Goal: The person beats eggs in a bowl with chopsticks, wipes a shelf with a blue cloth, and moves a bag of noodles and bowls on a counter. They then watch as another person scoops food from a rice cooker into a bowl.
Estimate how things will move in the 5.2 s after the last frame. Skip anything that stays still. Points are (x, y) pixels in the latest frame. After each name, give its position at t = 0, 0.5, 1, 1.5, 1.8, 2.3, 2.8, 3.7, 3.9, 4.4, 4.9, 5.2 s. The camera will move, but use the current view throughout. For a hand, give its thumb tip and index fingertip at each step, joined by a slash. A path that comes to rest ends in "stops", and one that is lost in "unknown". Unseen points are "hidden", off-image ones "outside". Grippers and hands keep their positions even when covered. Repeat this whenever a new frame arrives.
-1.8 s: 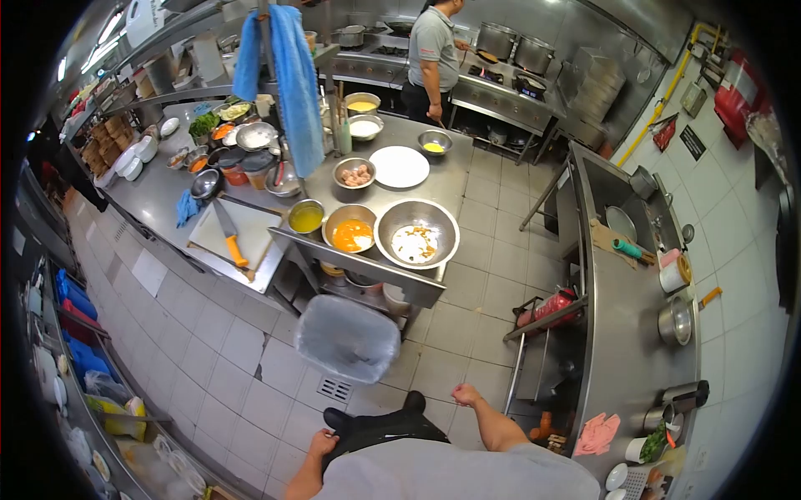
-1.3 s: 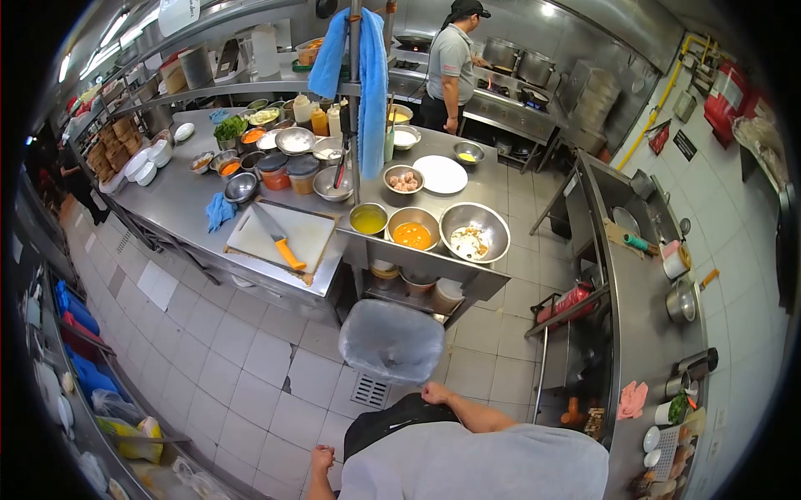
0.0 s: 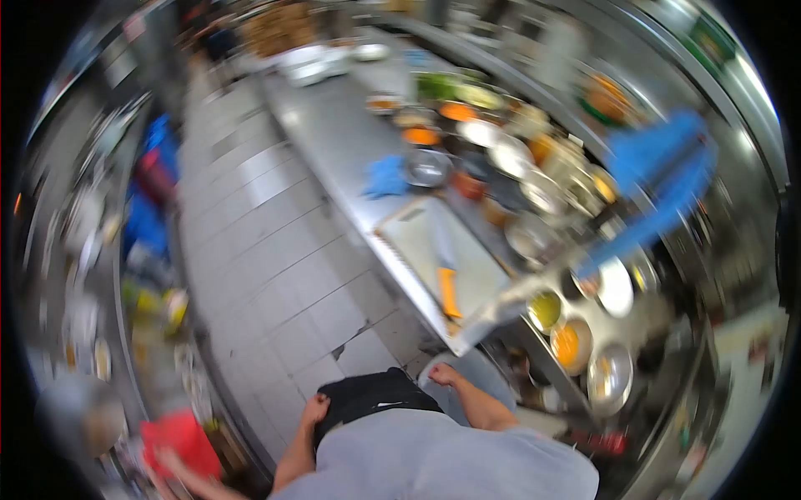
left hand: (330, 402)/(325, 403) (309, 374)/(305, 376) (252, 354)/(248, 352) (237, 336)/(238, 341) (202, 307)/(202, 314) (144, 273)/(140, 277) (96, 252)/(91, 256) (101, 265)/(98, 274) stops
right hand: (427, 376)/(428, 378) (411, 363)/(410, 365) (323, 291)/(325, 294) (293, 270)/(299, 273) (269, 232)/(274, 235) (188, 206)/(190, 207) (133, 214)/(135, 215) (94, 208)/(98, 208) (102, 214)/(107, 213) (105, 207)/(106, 208) (100, 215)/(104, 211) (95, 211)/(97, 211)

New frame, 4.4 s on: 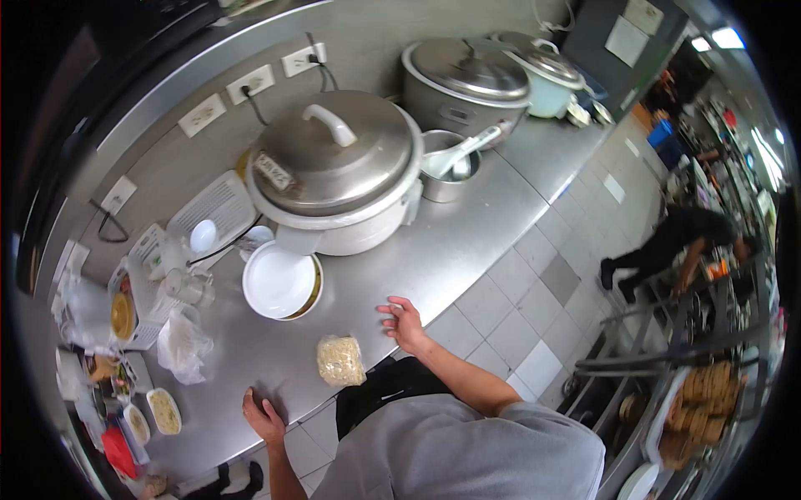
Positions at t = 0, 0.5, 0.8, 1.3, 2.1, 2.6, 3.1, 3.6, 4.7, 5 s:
left hand: (266, 401)/(252, 391) (263, 405)/(245, 396) (262, 406)/(244, 396) (264, 406)/(247, 397) outside outside (508, 459)/(515, 450) (515, 409)/(523, 408) (606, 461)/(610, 469) outside
right hand: (391, 300)/(390, 304) (363, 302)/(376, 314) (358, 307)/(362, 312) (370, 284)/(372, 291) (305, 383)/(315, 383) outside (459, 441)/(439, 439) (467, 412)/(436, 411) (519, 451)/(511, 458) outside

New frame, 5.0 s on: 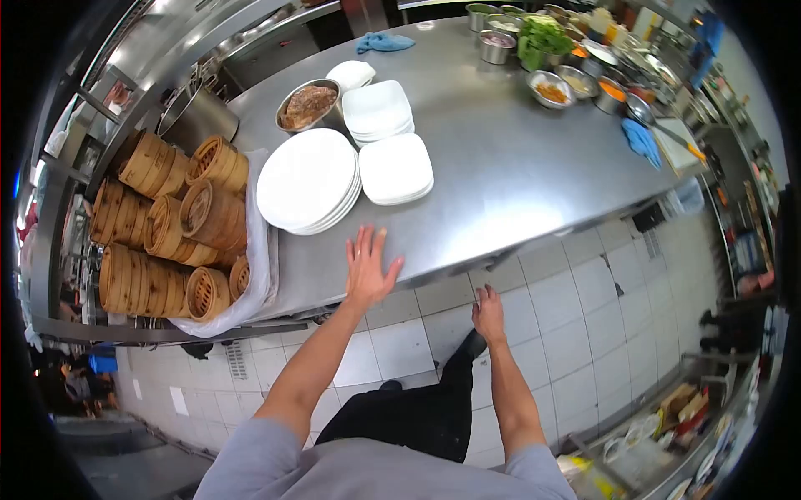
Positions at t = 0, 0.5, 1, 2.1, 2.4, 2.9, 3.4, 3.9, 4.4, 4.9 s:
empty round white bowl: hidden hidden hidden (513, 446) outside outside outside stops
left hand: (398, 261)/(382, 232) (397, 256)/(379, 231) (398, 254)/(381, 232) (391, 266)/(380, 241) (422, 306)/(421, 288) (492, 438)/(498, 427) (497, 420)/(500, 410) (613, 409)/(616, 401) (637, 498)/outside outside
right hand: (477, 305)/(479, 290) (454, 240)/(452, 230) (452, 241)/(450, 233) (487, 470)/(492, 470) outside outside outside outside outside outside

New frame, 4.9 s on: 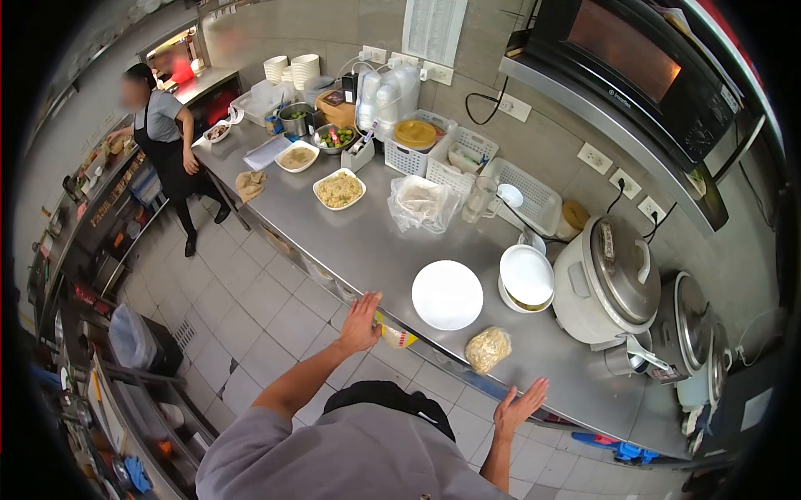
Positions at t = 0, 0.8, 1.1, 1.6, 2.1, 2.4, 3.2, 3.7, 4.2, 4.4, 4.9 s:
left hand: (379, 327)/(378, 296) (386, 332)/(386, 294) (390, 332)/(387, 294) (395, 331)/(390, 292) (396, 330)/(388, 292) (395, 332)/(388, 293) (391, 331)/(387, 294) (389, 330)/(387, 292) (389, 319)/(382, 285) (394, 311)/(386, 278) (394, 309)/(393, 278)
right hand: (509, 386)/(537, 376) (550, 361)/(553, 362) (524, 378)/(536, 369) (553, 354)/(549, 364) (549, 360)/(549, 366) (569, 357)/(560, 371) (576, 370)/(564, 386) (562, 360)/(553, 375) (559, 365)/(555, 369) (577, 362)/(568, 375) (570, 370)/(562, 381)

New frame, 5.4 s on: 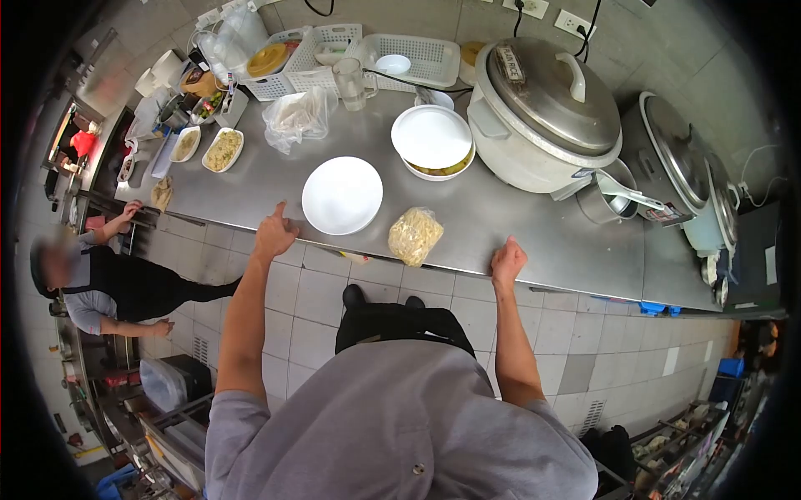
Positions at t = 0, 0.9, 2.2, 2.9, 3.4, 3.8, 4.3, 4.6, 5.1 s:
left hand: (294, 229)/(284, 201) (288, 204)/(271, 190) (444, 177)/(450, 143) (279, 209)/(263, 202) (285, 209)/(265, 202) stops
right hand: (512, 237)/(509, 260) (502, 248)/(504, 248) (504, 241)/(507, 238) (507, 254)/(513, 246) stops

